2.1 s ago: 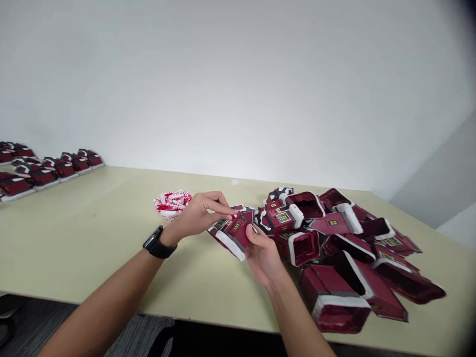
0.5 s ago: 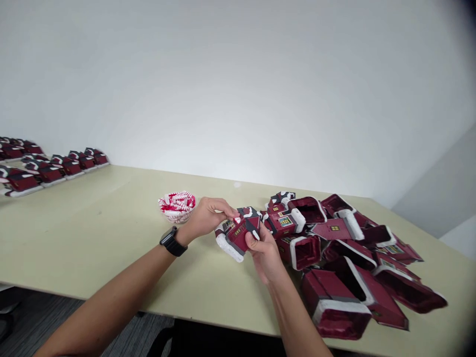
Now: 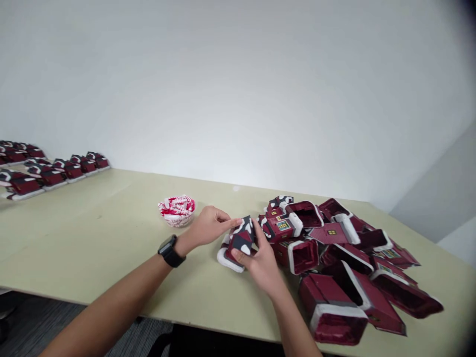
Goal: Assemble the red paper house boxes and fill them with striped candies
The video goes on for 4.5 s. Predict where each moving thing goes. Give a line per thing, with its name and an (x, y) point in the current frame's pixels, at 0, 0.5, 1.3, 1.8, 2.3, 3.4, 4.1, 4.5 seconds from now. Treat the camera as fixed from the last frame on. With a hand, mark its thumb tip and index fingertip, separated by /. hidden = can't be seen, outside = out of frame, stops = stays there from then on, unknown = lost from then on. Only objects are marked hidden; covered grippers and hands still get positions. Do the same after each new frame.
red house box with dark snowy roof: (238, 244) (225, 248) (221, 248) (224, 247) (226, 246) (226, 235) stops
red house box with dark snowy roof: (281, 227) (281, 227) (281, 227) (281, 227) (281, 227) (280, 223) (268, 209) (271, 229)
left hand: (240, 223)/(231, 236) (229, 256)/(232, 237) (231, 255)/(225, 238) (231, 255)/(225, 238) (236, 254)/(226, 237) (275, 237)/(274, 214) (238, 206)/(270, 207) (245, 223)/(273, 233)
right hand: (231, 249)/(249, 218) (214, 271)/(236, 228) (228, 275)/(239, 244) (229, 275)/(238, 245) (230, 278)/(237, 247) (239, 273)/(247, 241) (263, 261)/(271, 245) (266, 238)/(289, 217)

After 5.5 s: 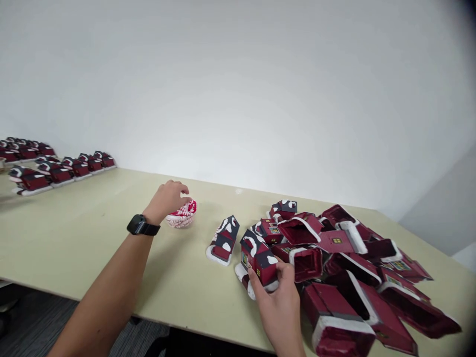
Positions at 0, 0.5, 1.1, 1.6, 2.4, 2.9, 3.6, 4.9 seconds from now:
red house box with dark snowy roof: (257, 260) (258, 263) (260, 260) (266, 261) (266, 263) (266, 261) (266, 262) (267, 265)
red and white striped candy piece: hidden hidden (204, 186) hidden hidden (267, 254) (270, 255) (271, 258)
left hand: (191, 197)/(188, 196) (185, 200)/(185, 203) (206, 187)/(206, 189) (248, 235)/(264, 236) (265, 257)/(271, 260) (263, 255)/(271, 264) (257, 253)/(276, 260) (260, 252)/(271, 260)
right hand: (252, 267)/(268, 270) (253, 268)/(269, 264) (257, 267)/(276, 254) (266, 267)/(281, 257) (267, 268)/(278, 255) (267, 269)/(278, 256) stops

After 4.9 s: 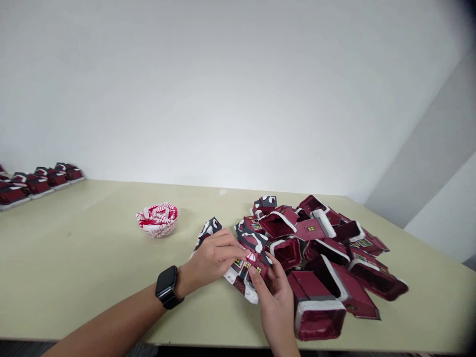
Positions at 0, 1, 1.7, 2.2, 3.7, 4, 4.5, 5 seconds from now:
red and white striped candy piece: (250, 257) (250, 259) (248, 256) (249, 260) (249, 260) (247, 257) (246, 258) (235, 262)
left hand: (240, 252)/(250, 258) (239, 253)/(251, 260) (245, 257)/(243, 226) (250, 263)/(248, 230) (253, 264)/(249, 232) (251, 261)/(249, 229) (223, 225)/(224, 214) (221, 224)/(222, 223)
right hand: (252, 270)/(261, 253) (253, 268)/(261, 255) (255, 273)/(264, 253) (257, 271)/(265, 251) (255, 268)/(265, 253) (253, 266)/(266, 251) (248, 269)/(265, 253) (241, 270)/(257, 253)

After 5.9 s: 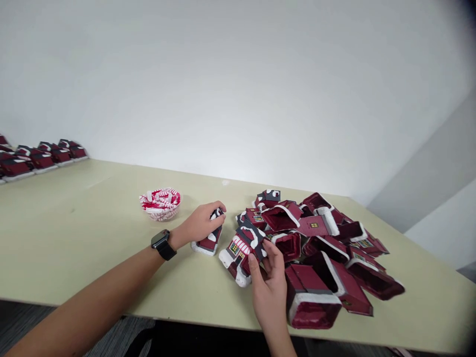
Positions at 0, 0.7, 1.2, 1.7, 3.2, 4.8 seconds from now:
red house box with dark snowy roof: (210, 234) (210, 247) (213, 248) (202, 249) hidden (183, 234)
red house box with dark snowy roof: (244, 253) (242, 251) (243, 251) (234, 254) (210, 246) (210, 246)
red house box with dark snowy roof: (282, 216) (282, 216) (282, 216) (282, 216) (278, 217) (255, 244)
red and white striped candy piece: (241, 245) (233, 244) (235, 243) (229, 244) hidden hidden
left hand: (224, 215)/(226, 214) (229, 251)/(230, 221) (232, 254)/(233, 223) (227, 251)/(231, 218) (225, 243)/(234, 228) (219, 218)/(222, 216)
right hand: (252, 255)/(262, 243) (238, 259)/(258, 241) (236, 260)/(255, 239) (236, 265)/(254, 238) (281, 214)/(274, 188) (244, 255)/(268, 215)

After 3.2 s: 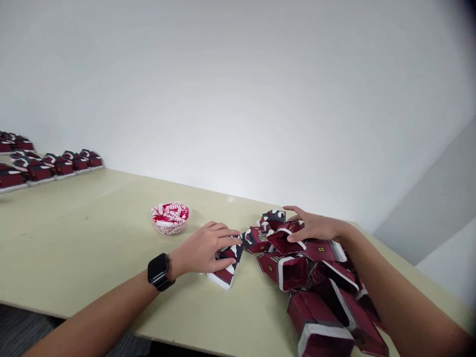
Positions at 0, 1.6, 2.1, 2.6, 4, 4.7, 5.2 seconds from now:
red house box with dark snowy roof: (286, 238) (264, 264) (260, 265) (256, 266) (268, 271) (294, 266) (309, 267)
red and white striped candy piece: hidden hidden hidden hidden (145, 196) (276, 235) (299, 237)
left hand: (235, 261)/(244, 246) (229, 235)/(231, 233) (174, 208)/(174, 211) (180, 211)/(180, 213) (148, 198)/(146, 201) (283, 235)/(282, 246) (305, 246)/(301, 242)
right hand: (289, 235)/(281, 209) (254, 275)/(277, 235) unknown

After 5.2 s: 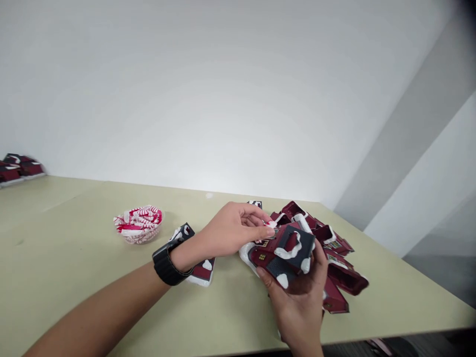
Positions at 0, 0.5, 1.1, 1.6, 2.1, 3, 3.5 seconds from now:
red house box with dark snowy roof: (179, 240) (179, 240) (179, 240) (179, 240) (136, 305) outside outside
red house box with dark snowy roof: (202, 268) (202, 268) (202, 268) (202, 268) (171, 289) outside outside
red house box with dark snowy roof: (283, 253) (280, 254) (274, 258) (246, 255) (214, 279) (91, 290) outside
red and white striped candy piece: (271, 226) (265, 239) (261, 246) (235, 245) (202, 269) hidden hidden
left hand: (277, 235)/(273, 231) (276, 238)/(271, 233) (280, 246)/(259, 248) (219, 241)/(218, 221) (194, 274)/(197, 245) (54, 276)/(57, 233) outside
right hand: (265, 263)/(309, 237) (260, 266)/(304, 237) (259, 269)/(297, 235) (240, 269)/(256, 225) (211, 292)/(220, 248) (81, 313)/(114, 247) (27, 301)/(62, 240)

